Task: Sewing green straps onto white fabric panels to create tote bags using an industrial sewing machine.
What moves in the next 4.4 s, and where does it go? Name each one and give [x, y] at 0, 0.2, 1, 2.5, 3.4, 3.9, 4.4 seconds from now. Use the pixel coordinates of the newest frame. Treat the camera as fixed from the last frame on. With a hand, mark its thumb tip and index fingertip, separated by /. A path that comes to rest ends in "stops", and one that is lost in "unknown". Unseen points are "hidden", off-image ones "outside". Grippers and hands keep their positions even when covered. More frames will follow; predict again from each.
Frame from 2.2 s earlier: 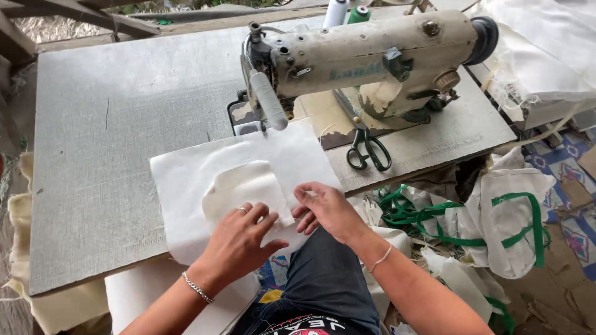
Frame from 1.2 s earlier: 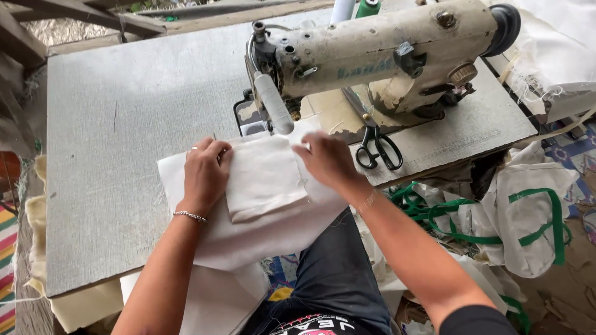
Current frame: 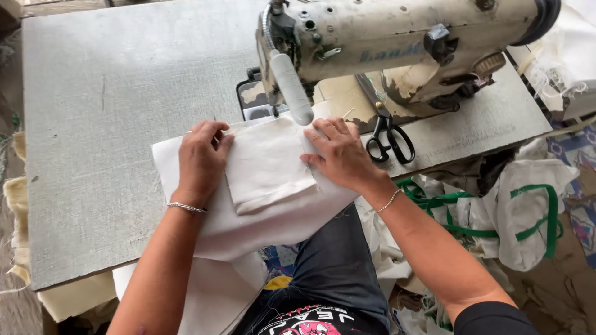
left hand: [231, 137]/[227, 128] [233, 139]/[227, 127] [275, 193]/[264, 159] [266, 180]/[252, 143] [262, 181]/[254, 148] [260, 169]/[252, 141] [261, 170]/[253, 140]
right hand: [300, 154]/[306, 133] [303, 158]/[309, 135] [296, 163]/[292, 137] [289, 182]/[285, 147] [284, 171]/[282, 145] [282, 171]/[283, 138] [285, 172]/[285, 135]

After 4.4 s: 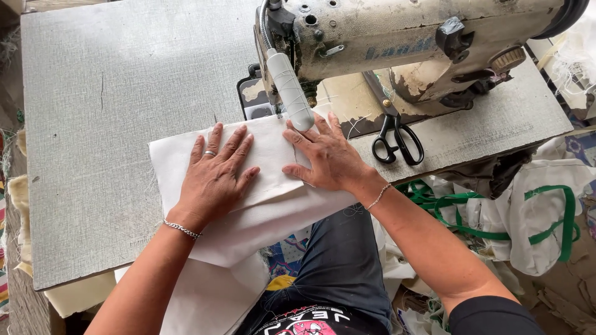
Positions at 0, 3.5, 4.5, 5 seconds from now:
large white fabric panel: [250, 186] [240, 203] stops
small cream fabric pocket: [264, 163] [237, 176] stops
green strap: hidden [183, 320] [288, 306] [458, 301]
left hand: [259, 169]/[251, 138] outside/[20, 292] outside/[275, 229] outside/[353, 326]
right hand: [283, 172]/[284, 133] [323, 330]/outside [278, 316]/[279, 297] outside

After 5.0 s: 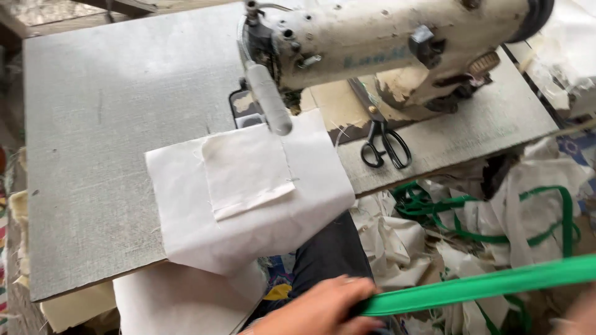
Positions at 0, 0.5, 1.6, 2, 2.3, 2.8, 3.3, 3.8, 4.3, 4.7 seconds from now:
green strap: [466, 289] [285, 308] [298, 257] [303, 228] [300, 225] [301, 216] [296, 219] stops
left hand: [373, 330]/[364, 317] outside [264, 172]/[257, 167] [276, 148]/[276, 140] [271, 156]/[273, 140] [274, 181]/[260, 148] stops
right hand: outside [350, 319]/[334, 287] [306, 257]/[287, 234] [297, 196]/[282, 185] [288, 201]/[278, 183] [296, 183]/[283, 170] [289, 177]/[281, 166] [287, 174]/[278, 163] [286, 172]/[275, 160] [284, 171]/[275, 159]

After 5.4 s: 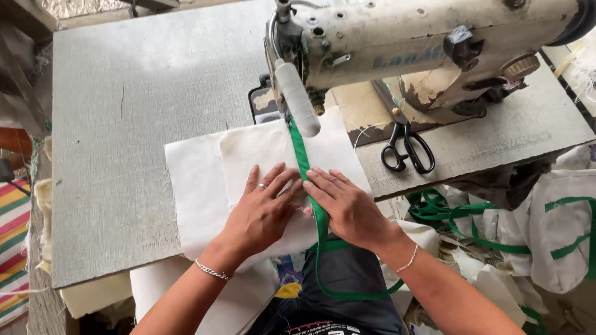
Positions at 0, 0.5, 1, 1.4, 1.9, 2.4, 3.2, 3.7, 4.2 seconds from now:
large white fabric panel: [265, 186] [269, 202] [287, 193] [273, 195] stops
green strap: [321, 226] [319, 239] [321, 235] stops
stack of white fabric panels: [223, 300] [223, 300] [223, 300] [223, 300] [223, 300] [223, 300] outside outside [131, 234]
white gooseneck sewing lamp: [297, 100] [297, 100] [297, 100] [297, 100] [293, 102] [293, 113] stops
left hand: [291, 205]/[301, 183] [293, 135]/[294, 133] [286, 124]/[287, 116] [269, 161]/[275, 161] [274, 182]/[277, 188] [146, 259]/[154, 256] outside unknown
right hand: [308, 207]/[299, 183] [319, 216]/[301, 193] [321, 215]/[307, 194] [317, 181]/[312, 167] [281, 122]/[270, 120] [294, 290]/[283, 271] [238, 321]/[236, 307] outside [289, 271]/[299, 207]

